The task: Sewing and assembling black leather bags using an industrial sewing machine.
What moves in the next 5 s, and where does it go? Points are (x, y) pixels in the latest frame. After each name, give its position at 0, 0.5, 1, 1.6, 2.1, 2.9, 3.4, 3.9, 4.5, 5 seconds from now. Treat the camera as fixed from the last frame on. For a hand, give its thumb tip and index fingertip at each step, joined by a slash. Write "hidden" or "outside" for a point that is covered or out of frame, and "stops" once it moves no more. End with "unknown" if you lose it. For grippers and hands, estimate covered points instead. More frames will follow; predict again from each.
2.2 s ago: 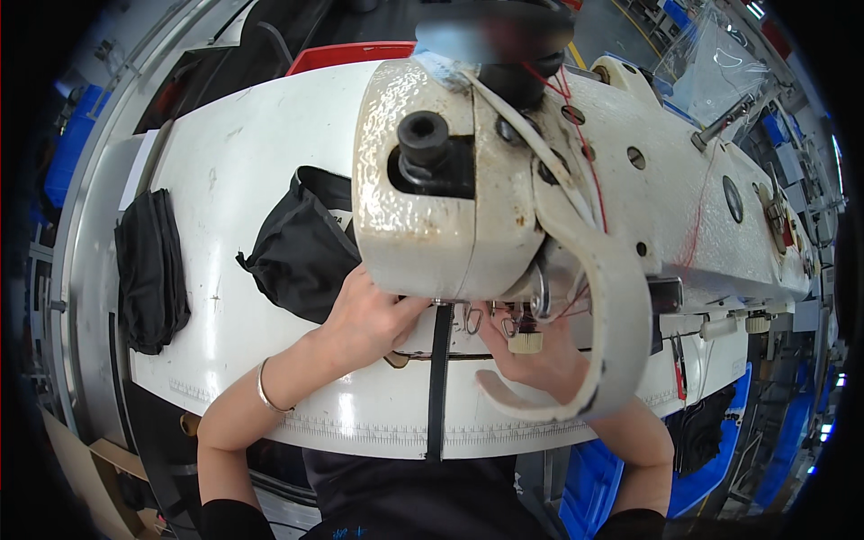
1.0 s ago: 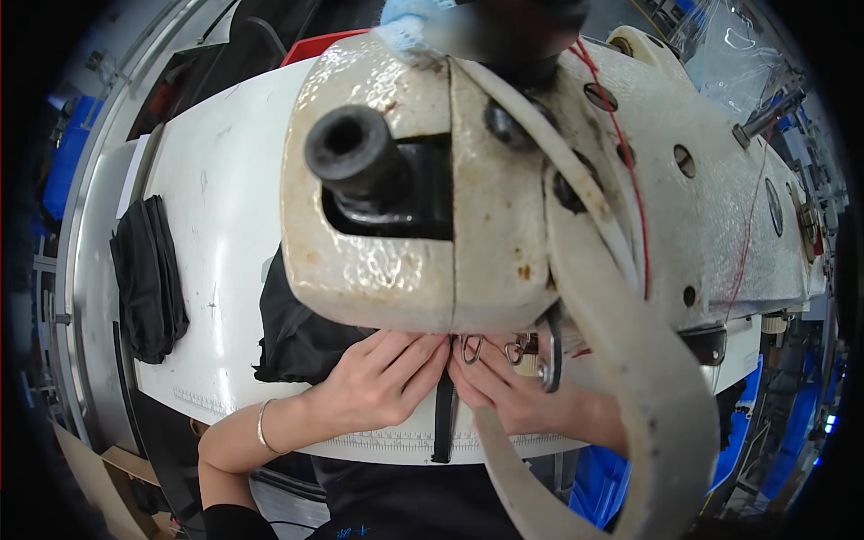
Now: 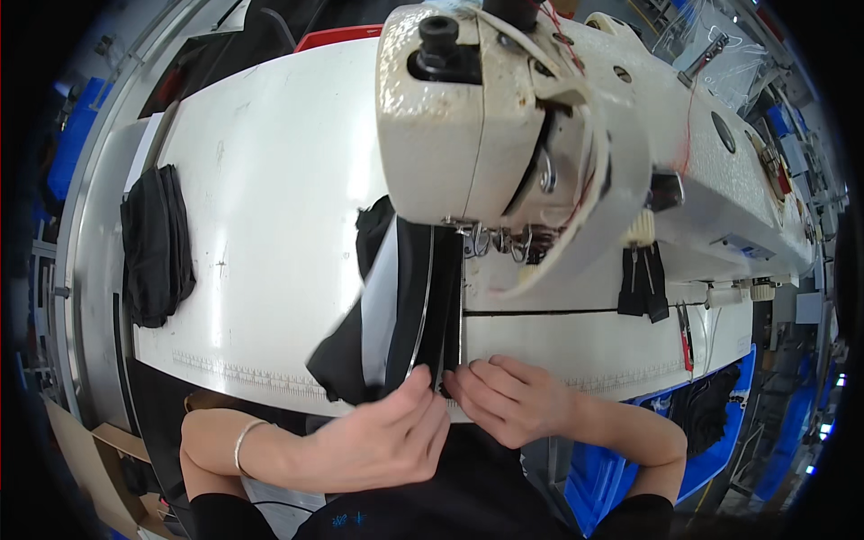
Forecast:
black fabric pouch with zipper: (385, 310) (398, 306) (387, 306) (388, 305) (330, 274) hidden hidden (352, 193) (367, 137) (428, 371)
left hand: (408, 408)/(417, 393) (381, 392)/(409, 377) (421, 405)/(434, 390) (423, 402)/(441, 381) (412, 312)/(440, 291) (421, 308)/(437, 285) (419, 311)/(439, 290) (426, 297)/(446, 274) (413, 231)/(430, 208) (386, 354)/(369, 331)
right hand: (475, 396)/(457, 378) (474, 396)/(461, 383) (476, 410)/(465, 388) (483, 410)/(469, 385) (472, 327)/(466, 319) (476, 316)/(470, 298) (488, 310)/(487, 294) (494, 299)/(483, 274) (490, 289)/(480, 279) (506, 347)/(520, 350)

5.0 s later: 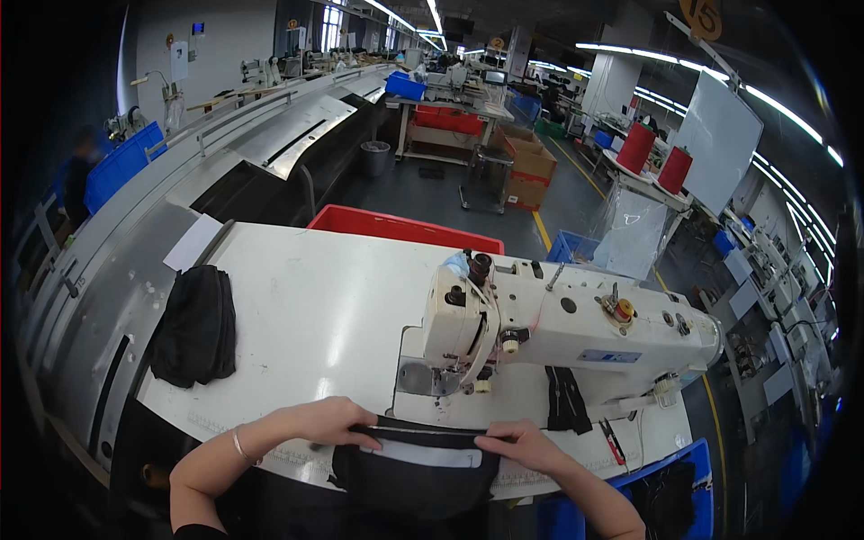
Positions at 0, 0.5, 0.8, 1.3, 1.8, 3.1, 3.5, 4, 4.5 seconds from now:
black fabric pouch with zipper: (414, 466) (423, 463) (586, 489) (581, 531) hidden hidden hidden hidden hidden
black fabric pouch with white label: (193, 327) (193, 327) (193, 327) (193, 327) (193, 327) (345, 288) (337, 390) (331, 393) (368, 432)
left hand: (386, 448)/(373, 434) (372, 467)/(389, 460) (400, 475)/(420, 437) (418, 480)/(440, 466) (371, 445)/(378, 433) (207, 334)/(208, 330) (369, 436)/(371, 407) (338, 394)/(332, 385) (403, 370)/(404, 358)
right hand: (471, 450)/(481, 456) (441, 487)/(441, 426) (593, 488)/(594, 488) outside/(572, 521) outside/(590, 536) (318, 352)/(310, 328) (300, 483)/(291, 457) (380, 438)/(361, 419) (415, 484)/(398, 451)

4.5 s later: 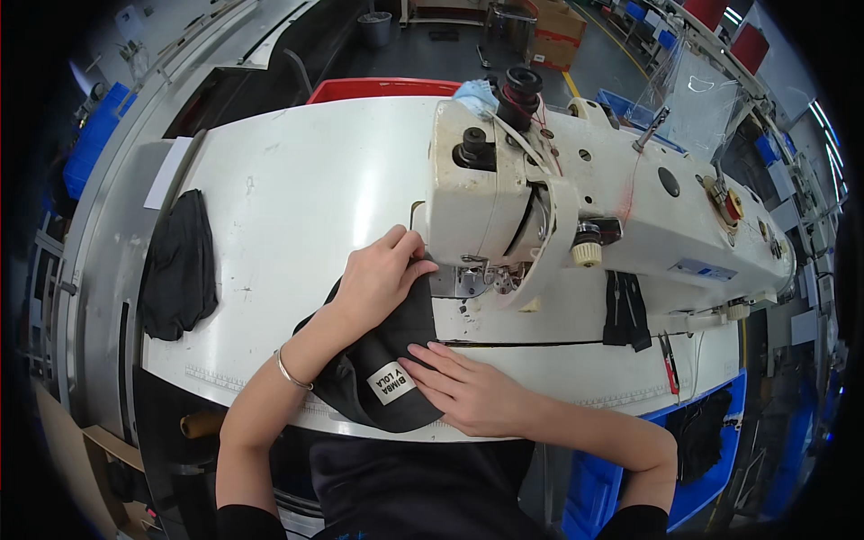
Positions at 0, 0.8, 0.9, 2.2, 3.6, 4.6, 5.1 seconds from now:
black fabric pouch with white label: (381, 354) (406, 317) (398, 317) (387, 301) stops
black zipper strip: hidden hidden hidden hidden (613, 435) (426, 475) (458, 492)
left hand: (417, 268)/(418, 253) (457, 209)/(461, 201) (455, 206)/(459, 198) (581, 263)/(585, 245) (615, 248)/(610, 233) (347, 430)/(345, 410) (425, 504)/(446, 501)
right hand: (440, 416)/(418, 378) (454, 365)/(445, 339) (453, 362)/(449, 343) (595, 234)/(595, 221) (645, 442)/(634, 420) (519, 482)/(517, 472) (453, 492)/(456, 456)

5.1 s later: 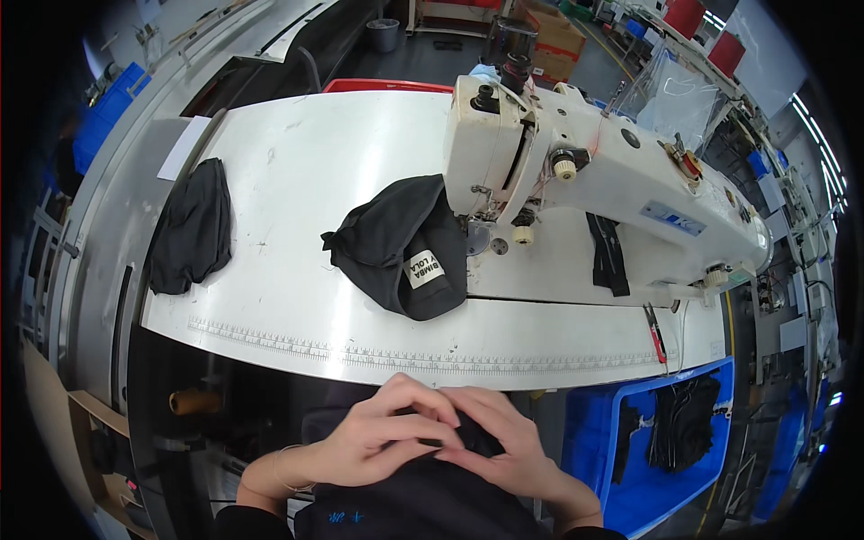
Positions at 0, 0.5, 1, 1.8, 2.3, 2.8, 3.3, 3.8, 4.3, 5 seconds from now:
black fabric pouch with white label: (401, 247) (395, 222) (364, 208) (345, 201) (337, 202) (352, 206) (358, 209) (369, 204) (363, 199) (387, 190)
black zipper strip: (459, 432) (481, 329) (464, 324) (454, 353) (451, 358) (461, 344) (459, 340) (454, 350) (456, 338) (458, 328)
left hand: (427, 441)/(449, 434) (415, 315)/(434, 277) (430, 294)/(444, 273) (412, 309)/(432, 296) (414, 311)/(431, 301) (412, 309)/(437, 296) (427, 299)/(447, 281) (432, 284)/(448, 268) (429, 279)/(444, 267) (415, 266)/(428, 249)
right hand: (452, 440)/(456, 397) (493, 333)/(485, 299) (481, 302)/(464, 276) (462, 331)/(450, 295) (462, 335)/(454, 307) (475, 314)/(456, 283) (507, 296)/(477, 284) (441, 330)/(433, 304) (512, 290)/(490, 272) (486, 297)/(467, 280)

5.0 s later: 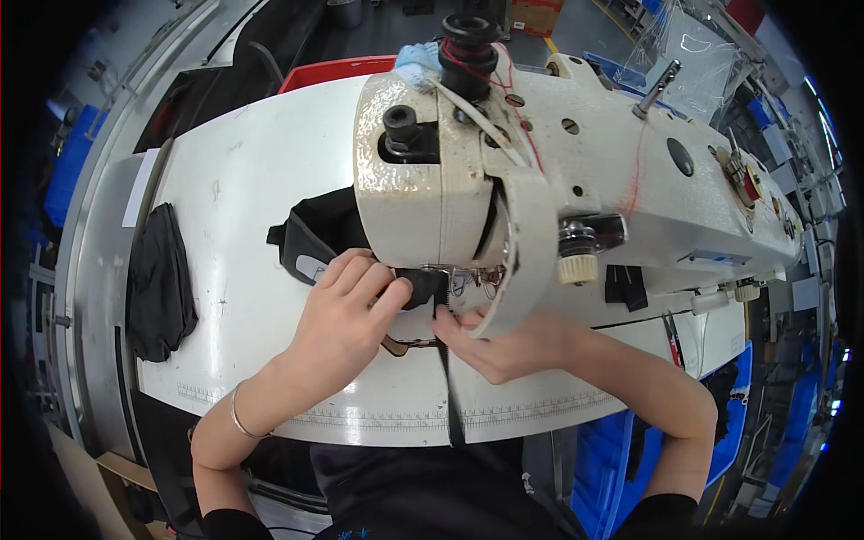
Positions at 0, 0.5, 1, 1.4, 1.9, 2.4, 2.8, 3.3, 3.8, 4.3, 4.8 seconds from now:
black fabric pouch with white label: (328, 240) (320, 296) (322, 334) (322, 336) (302, 287) (358, 284) (369, 327) (356, 258) (380, 331) stops
black zipper strip: (447, 371) (448, 381) (442, 387) (445, 392) (441, 372) (447, 365) (446, 354) (442, 350) (447, 365) (447, 362) (448, 358)
left hand: (386, 313)/(397, 295) (416, 341)/(436, 320) (418, 374)/(429, 352) (415, 365)/(429, 342) (404, 325)/(420, 309) (378, 377)/(371, 371) (395, 425)/(399, 413) (325, 269)/(340, 257) (414, 434)/(432, 416) stops
right hand: (477, 329)/(452, 315) (466, 366)/(458, 353) (471, 381)/(458, 361) (469, 386)/(456, 365) (459, 354)/(445, 334) (452, 441)/(433, 408) (460, 451)/(441, 419) (466, 445)/(455, 424) (467, 451)/(456, 433) stops

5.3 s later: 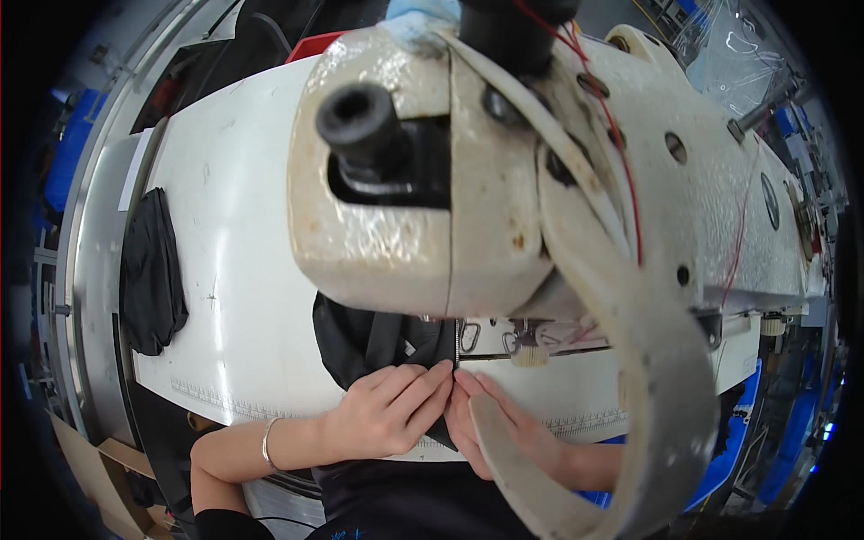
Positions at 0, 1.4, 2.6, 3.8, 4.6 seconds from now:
black fabric pouch with white label: (378, 340) (451, 351) (325, 348) (275, 322) (296, 245)
black zipper strip: (455, 344) (502, 380) (414, 442) (415, 386) (441, 393)
left hand: (416, 411)/(438, 381) (412, 339)/(437, 318) (380, 394)/(393, 385) (409, 335)/(413, 299) (429, 241)/(436, 213)
right hand: (473, 434)/(459, 406) (499, 329)/(497, 324) (428, 474)/(421, 462) (450, 401)/(428, 389) (493, 328)/(460, 315)

